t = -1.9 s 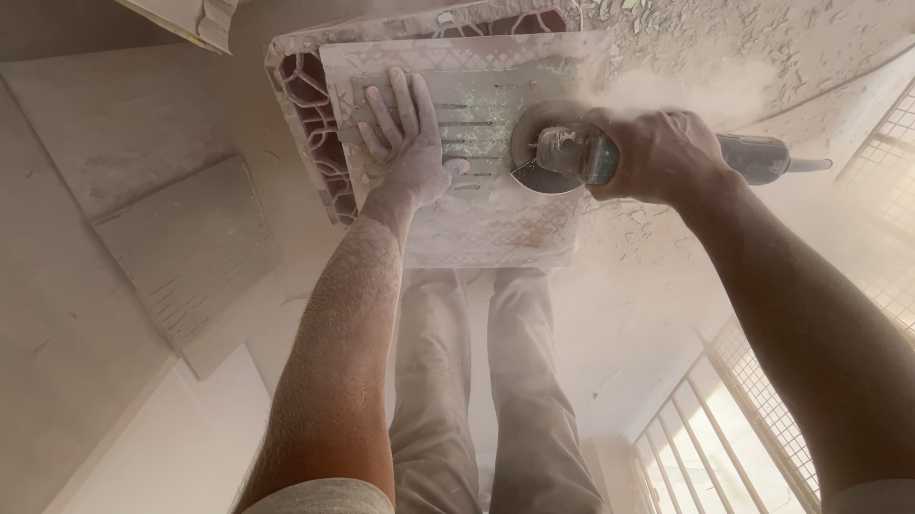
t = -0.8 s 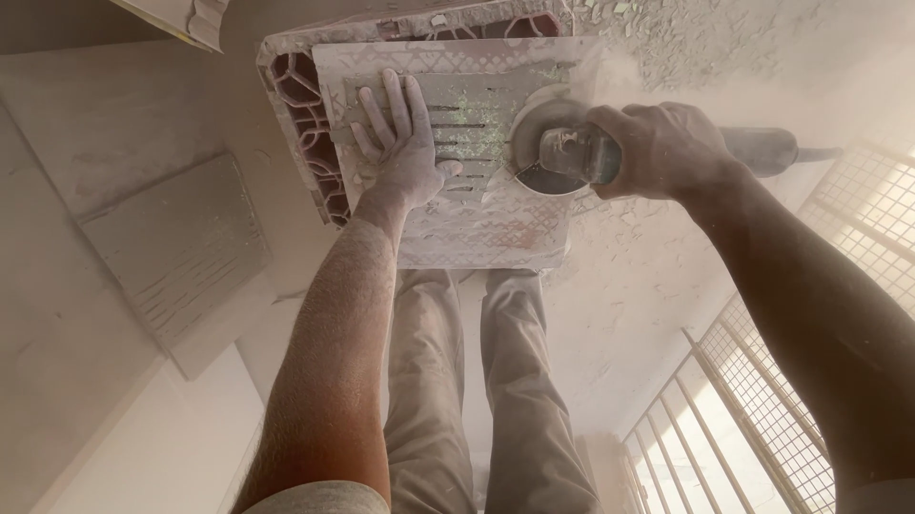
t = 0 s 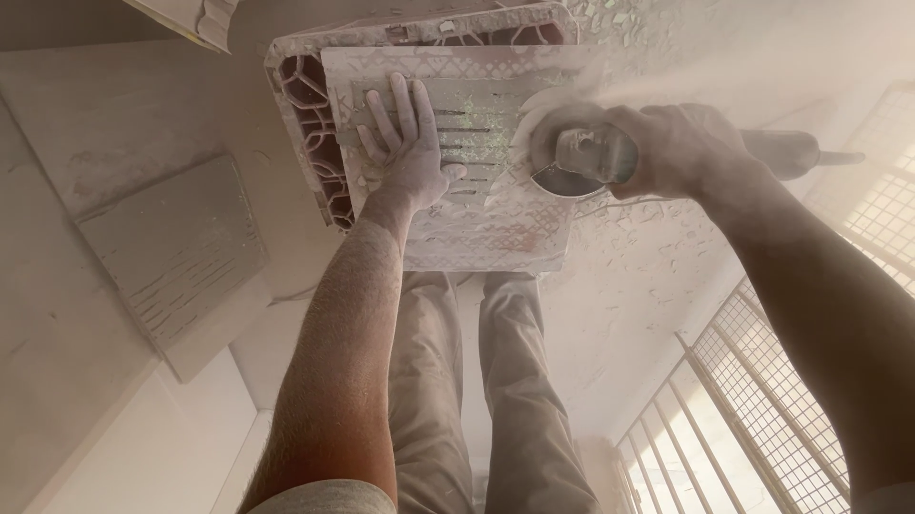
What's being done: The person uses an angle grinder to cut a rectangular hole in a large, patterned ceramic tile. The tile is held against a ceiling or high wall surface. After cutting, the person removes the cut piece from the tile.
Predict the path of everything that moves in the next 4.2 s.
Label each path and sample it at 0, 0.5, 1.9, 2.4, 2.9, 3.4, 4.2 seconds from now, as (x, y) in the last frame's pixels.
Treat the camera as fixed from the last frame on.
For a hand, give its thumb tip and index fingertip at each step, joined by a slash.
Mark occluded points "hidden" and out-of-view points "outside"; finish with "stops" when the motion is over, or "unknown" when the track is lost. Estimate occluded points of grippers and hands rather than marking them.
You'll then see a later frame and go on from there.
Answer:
corded angle grinder: (620, 154) (624, 145) (624, 116) (610, 188) (597, 209) (653, 176) (511, 263)
left hand: (462, 170)/(414, 83) (461, 170)/(412, 84) (460, 171)/(413, 84) (455, 171)/(413, 82) (462, 172)/(417, 89) (460, 172)/(414, 83) (420, 144)/(378, 50)
right hand: (622, 188)/(607, 153) (618, 180)/(600, 121) (611, 160)/(599, 90) (602, 216)/(593, 157) (598, 233)/(582, 185) (636, 218)/(648, 160) (507, 283)/(497, 233)

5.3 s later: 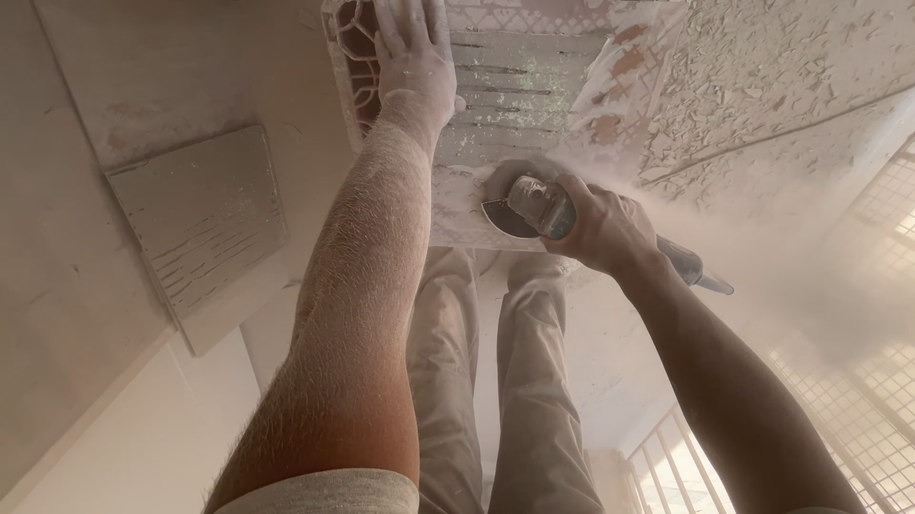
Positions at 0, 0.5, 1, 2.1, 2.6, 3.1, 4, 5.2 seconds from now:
corded angle grinder: (559, 214) (562, 203) (564, 194) (580, 187) (595, 170) (601, 154) (615, 130) (610, 138)
right hand: (547, 241)/(553, 185) (549, 229)/(554, 162) (549, 225)/(554, 152) (568, 220)/(570, 153) (579, 207)/(580, 134) (585, 190)/(587, 120) (600, 169)/(602, 88) (594, 176)/(593, 97)

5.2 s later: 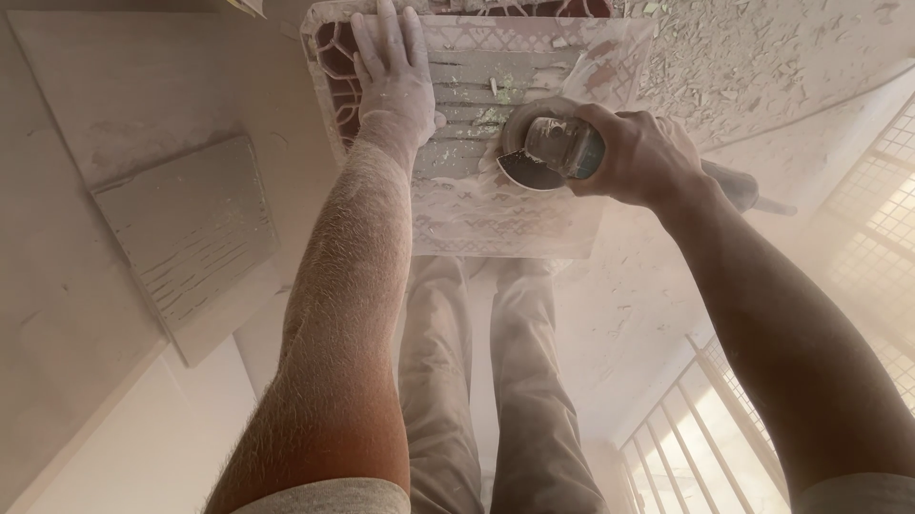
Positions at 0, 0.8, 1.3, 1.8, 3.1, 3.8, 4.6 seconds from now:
corded angle grinder: (586, 151) (592, 136) (595, 133) (596, 127) (608, 148) (607, 116) (573, 258)
right hand: (572, 189)/(568, 112) (578, 176)/(576, 100) (581, 174)/(573, 97) (590, 163)/(583, 96) (605, 181)/(584, 103) (610, 161)/(583, 91) (569, 278)/(557, 214)

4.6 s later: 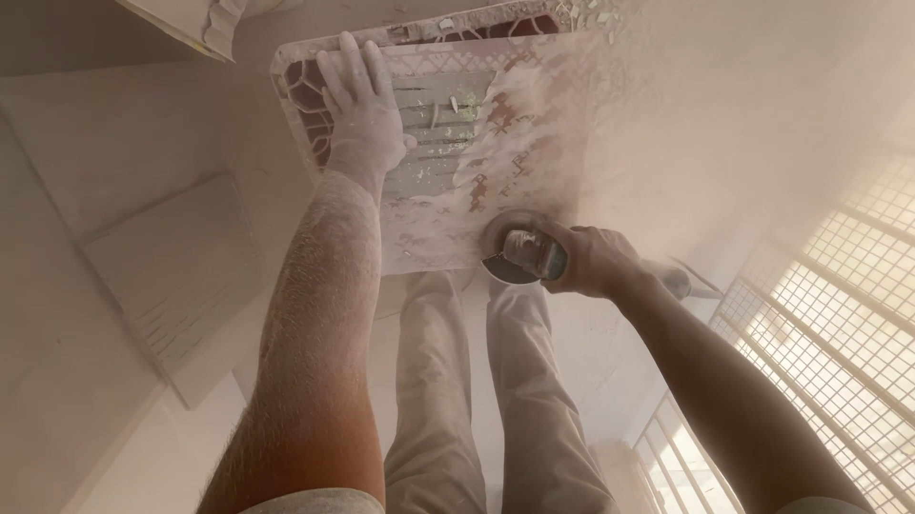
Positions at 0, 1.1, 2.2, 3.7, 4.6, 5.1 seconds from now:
corded angle grinder: (550, 258) (560, 266) (609, 348) (509, 316) (509, 311) (513, 308)
patterned ceramic tile with mortar patch: (460, 154) (455, 153) (475, 148) (487, 151) stops
left hand: (412, 138)/(369, 42) (408, 192)/(361, 145) (452, 228)/(417, 177) (469, 170)/(399, 92) stops
right hand: (549, 279)/(531, 218) (545, 293)/(557, 242) (586, 367)/(613, 328) (501, 334)/(515, 287) (501, 332)/(516, 283) (505, 326)/(520, 283)

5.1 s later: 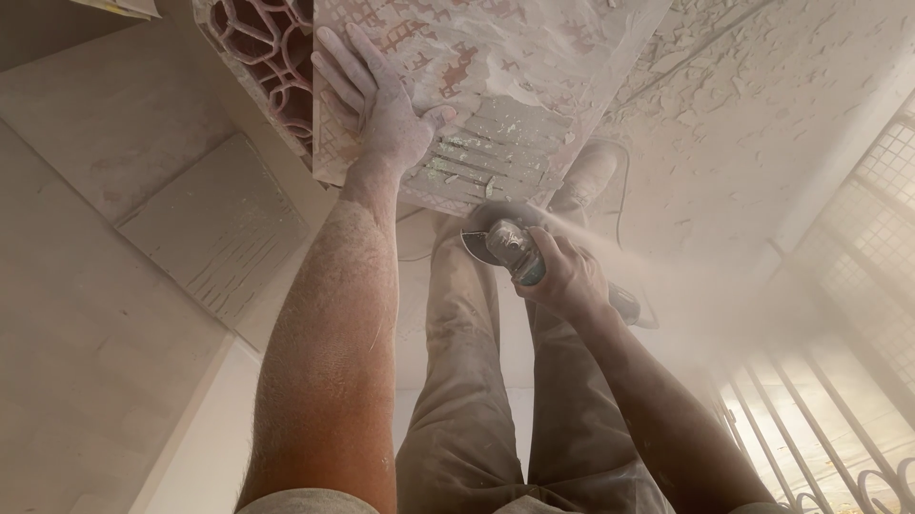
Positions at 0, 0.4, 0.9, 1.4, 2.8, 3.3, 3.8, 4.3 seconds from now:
corded angle grinder: (526, 263) (530, 260) (537, 256) (544, 254) (560, 233) (570, 225) (581, 216) (589, 204)
right hand: (519, 282)/(532, 234) (523, 279)/(535, 228) (527, 278)/(540, 219) (532, 274)/(547, 225) (543, 254)/(558, 200) (542, 248)/(567, 192) (567, 239)/(577, 184) (572, 232)/(581, 171)

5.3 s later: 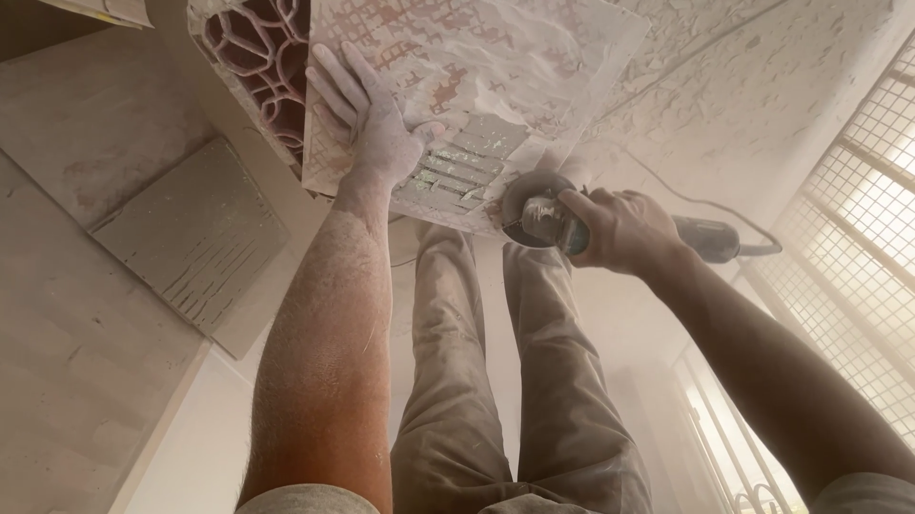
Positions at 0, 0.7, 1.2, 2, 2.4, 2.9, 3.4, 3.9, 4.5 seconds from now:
corded angle grinder: (572, 231) (580, 185) (577, 179) (598, 163) (534, 267) (502, 259) (504, 252) (511, 239) (509, 238)
right hand: (570, 252)/(565, 206) (584, 211)/(568, 160) (580, 202)/(558, 149) (593, 192)/(578, 115) (530, 279)/(528, 236) (495, 281)/(496, 229) (502, 268)/(503, 226) (504, 260)/(506, 214) (504, 258)/(503, 209)

